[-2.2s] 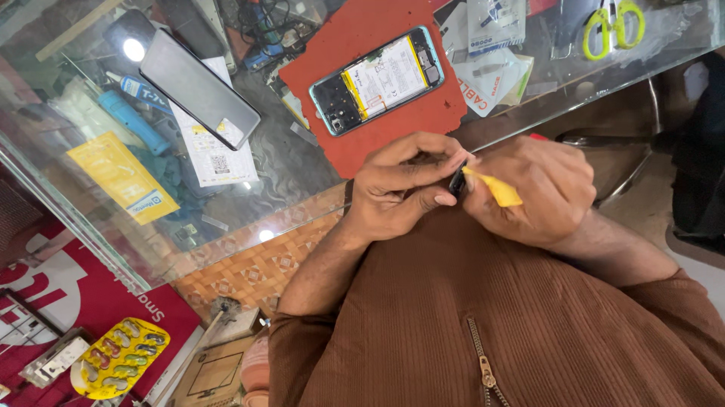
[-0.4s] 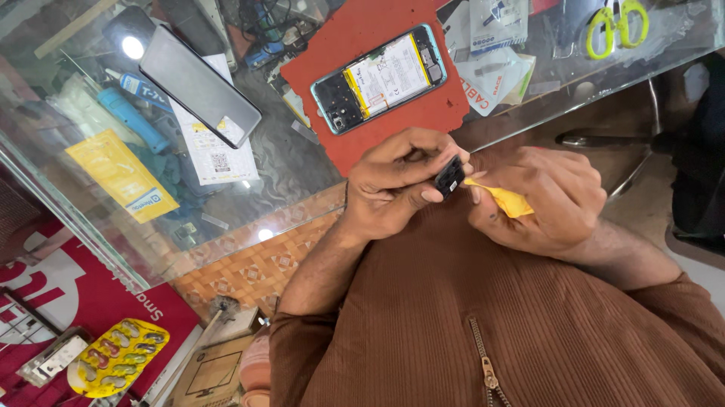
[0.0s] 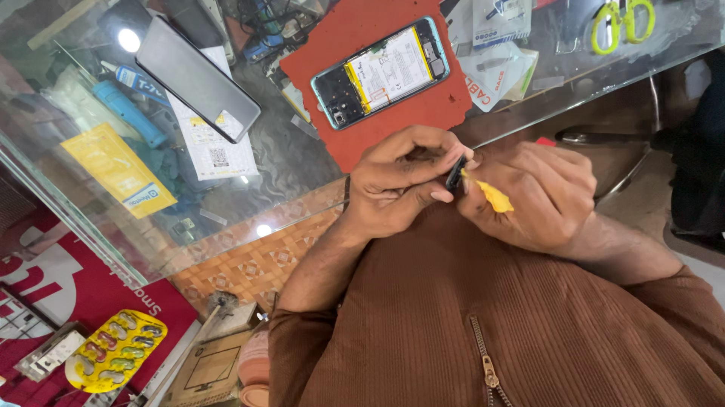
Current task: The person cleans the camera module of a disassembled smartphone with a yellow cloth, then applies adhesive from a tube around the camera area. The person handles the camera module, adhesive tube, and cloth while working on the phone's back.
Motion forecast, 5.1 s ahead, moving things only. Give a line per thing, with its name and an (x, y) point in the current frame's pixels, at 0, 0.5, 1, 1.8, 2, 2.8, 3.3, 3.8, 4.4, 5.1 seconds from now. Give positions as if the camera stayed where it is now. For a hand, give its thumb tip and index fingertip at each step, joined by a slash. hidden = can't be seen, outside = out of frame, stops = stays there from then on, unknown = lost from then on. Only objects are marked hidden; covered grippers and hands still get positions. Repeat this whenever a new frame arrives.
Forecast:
black camera module cover: (455, 174) (454, 172) (452, 170) (451, 165) (384, 151) (300, 126) (297, 126) (292, 122) (291, 122) (300, 114)
yellow cloth: (494, 197) (494, 191) (490, 197) (486, 193) (460, 189) (435, 114) (388, 140) (378, 161) (410, 150) (451, 135)
left hand: (450, 198)/(459, 160) (450, 197)/(457, 157) (447, 195)/(454, 155) (441, 188)/(446, 153) (385, 166)/(375, 133) (300, 137)/(285, 110) (293, 136)/(283, 109) (283, 135)/(279, 106) (283, 136)/(276, 105) (317, 128)/(294, 101)
right hand: (468, 176)/(489, 171) (461, 168)/(479, 163) (460, 174)/(476, 166) (454, 180)/(471, 177) (440, 184)/(449, 173) (437, 116)/(447, 103) (385, 143)/(389, 121) (383, 166)/(389, 143) (354, 161)/(356, 136) (441, 131)/(452, 120)

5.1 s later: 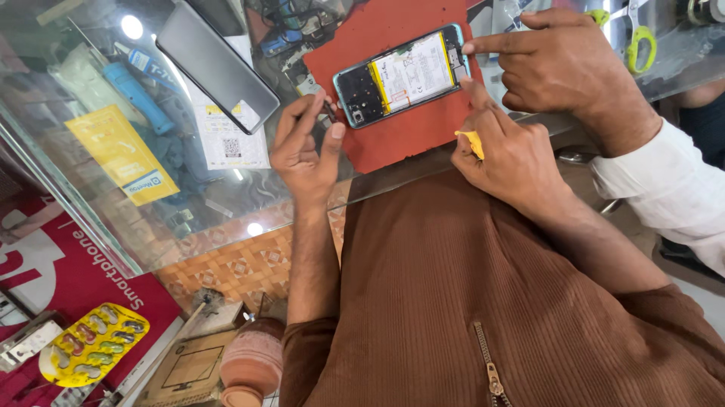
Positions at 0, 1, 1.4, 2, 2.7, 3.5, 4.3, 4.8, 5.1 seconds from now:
black camera module cover: (325, 110) (344, 102) (347, 103) (355, 104) (365, 108) (351, 111) (360, 109) (365, 113) (380, 121)
yellow cloth: (473, 142) (486, 149) (488, 146) (494, 144) (491, 147) (477, 131) (542, 71) (564, 53) (564, 53)
left hand: (340, 125)/(320, 96) (356, 113)/(326, 75) (356, 114)/(329, 77) (362, 119)/(340, 69) (373, 123)/(354, 81) (359, 120)/(337, 90) (369, 122)/(343, 85) (376, 116)/(350, 87) (379, 119)/(368, 110)
right hand: (463, 138)/(476, 127) (533, 6)/(474, 53) (542, 11)/(486, 50) (520, 51)/(479, 28) (505, 77)/(482, 29) (467, 130)/(470, 89) (535, 69)/(539, 57) (422, 128)/(429, 104) (392, 147)/(395, 116)

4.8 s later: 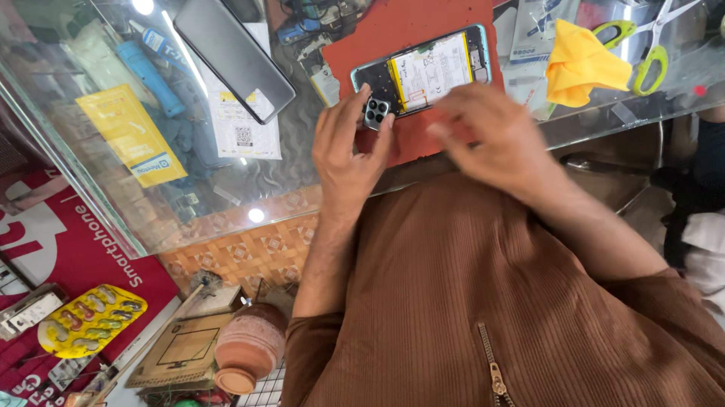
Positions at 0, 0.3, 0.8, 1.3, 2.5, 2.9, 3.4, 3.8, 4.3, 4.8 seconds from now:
black camera module cover: (376, 113) (391, 121) (396, 115) (377, 108) (380, 105) (384, 104) (381, 105) stops
yellow cloth: (581, 66) (581, 66) (581, 66) (581, 66) (581, 66) (581, 66) (616, 48) (580, 55) (515, 75) (562, 54)
left hand: (387, 116)/(363, 86) (389, 119)/(380, 109) (365, 127)/(361, 119) (361, 126)/(349, 102) (368, 122)/(361, 102) (380, 117)/(375, 106) (402, 126)/(374, 104) (399, 123)/(370, 107) (397, 116)/(371, 101) (398, 113)/(372, 98)
right hand: (433, 131)/(441, 108) (401, 148)/(406, 118) (407, 134)/(405, 107) (392, 123)/(377, 99) (393, 114)/(386, 92) (463, 103)/(453, 95) (531, 76)/(527, 63) (578, 74)/(594, 44) (509, 81)/(512, 55) (555, 38)/(570, 13)

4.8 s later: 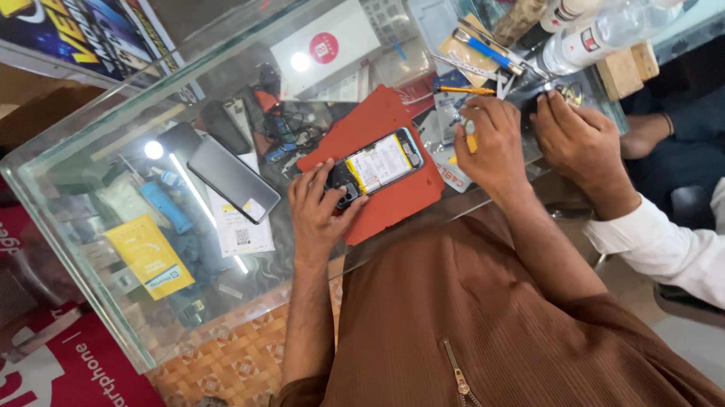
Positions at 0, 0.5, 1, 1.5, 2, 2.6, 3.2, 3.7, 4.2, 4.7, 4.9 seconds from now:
dark phone back cover: (233, 180) (230, 174) (235, 158) (250, 156) (254, 165) (256, 166) (261, 164) (261, 165) (266, 161) (240, 175) (240, 175)
orange screwdriver: (467, 89) (467, 89) (467, 89) (467, 89) (465, 92) (479, 103) (465, 119) (460, 123) (468, 112) stops
white paper slip with QR code: (238, 211) (238, 211) (241, 201) (245, 198) (253, 196) (255, 197) (258, 196) (252, 196) (255, 186) (237, 210) (237, 210)
left hand: (364, 199)/(341, 191) (296, 184)/(281, 182) (279, 184)/(227, 181) (278, 191)/(240, 180) (277, 204)/(249, 185) (281, 207)/(253, 186) (287, 204)/(260, 183) (284, 199)/(261, 186) (254, 205)/(231, 194) (235, 212)/(220, 204) (239, 199)/(232, 190)
right hand: (460, 129)/(463, 113) (464, 101)/(460, 73) (466, 100)/(461, 74) (469, 101)/(465, 77) (463, 103)/(466, 83) (471, 111)/(465, 98) (477, 116)/(466, 111) (480, 124)/(471, 122) (590, 112)/(577, 86) (582, 122)/(574, 104) (579, 118)/(575, 101)

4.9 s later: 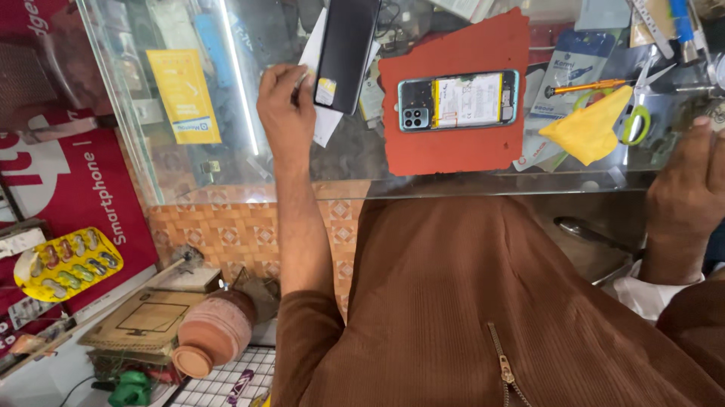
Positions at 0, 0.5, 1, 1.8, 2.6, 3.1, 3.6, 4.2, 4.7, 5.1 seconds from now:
yellow T-7000 adhesive tube: hidden hidden (459, 174) (408, 167) (389, 150) stops
orange screwdriver: (590, 86) (590, 86) (590, 86) (590, 86) (590, 86) (590, 86) (565, 87) (559, 99) (578, 130) (558, 131)
left hand: (304, 78)/(301, 66) (265, 80)/(266, 71) (320, 178)/(314, 170) (331, 187)/(331, 181) (531, 159)/(524, 132) (562, 164)/(552, 123) (494, 124)/(471, 95) (487, 125)/(464, 99) (501, 127)/(475, 101) (502, 126)/(475, 98)
right hand: (685, 150)/(696, 130) (670, 157)/(665, 128) (470, 173)/(461, 158) (420, 174)/(430, 157) (414, 187)/(417, 160) (427, 185)/(422, 169) (586, 97)/(576, 89) (586, 101)/(577, 93) (553, 130)/(627, 137) (533, 138)/(598, 135)

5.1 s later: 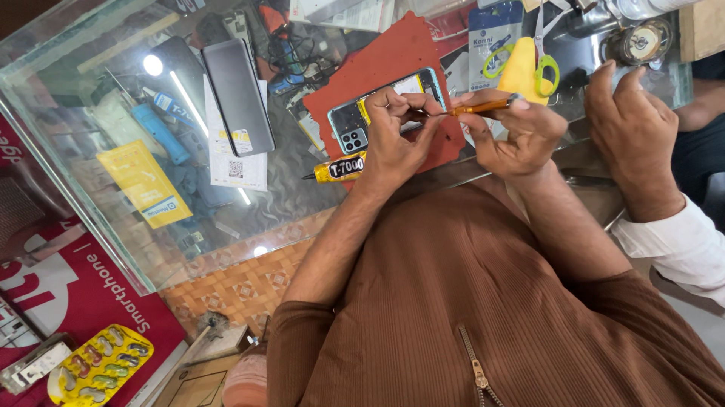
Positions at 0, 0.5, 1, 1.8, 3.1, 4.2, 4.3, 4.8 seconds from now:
disassembled blue smartphone: (386, 111) (386, 111) (386, 111) (386, 111) (386, 111) (373, 110) (372, 108) (385, 132)
orange screwdriver: (483, 107) (470, 110) (460, 96) (454, 90) (447, 94) (500, 129) (483, 140) (468, 132)
left hand: (439, 116)/(403, 99) (438, 110)/(406, 91) (429, 110)/(414, 76) (418, 116)/(409, 89) (430, 128)/(417, 101) (412, 118)/(391, 70) (409, 104)/(388, 68) (433, 138)/(433, 119)
right hand: (466, 120)/(515, 102) (459, 116)/(493, 109) (454, 102)/(476, 94) (443, 100)/(463, 76) (442, 109)/(465, 95) (478, 121)/(463, 110) (470, 123)/(452, 111) (465, 107)/(438, 103)

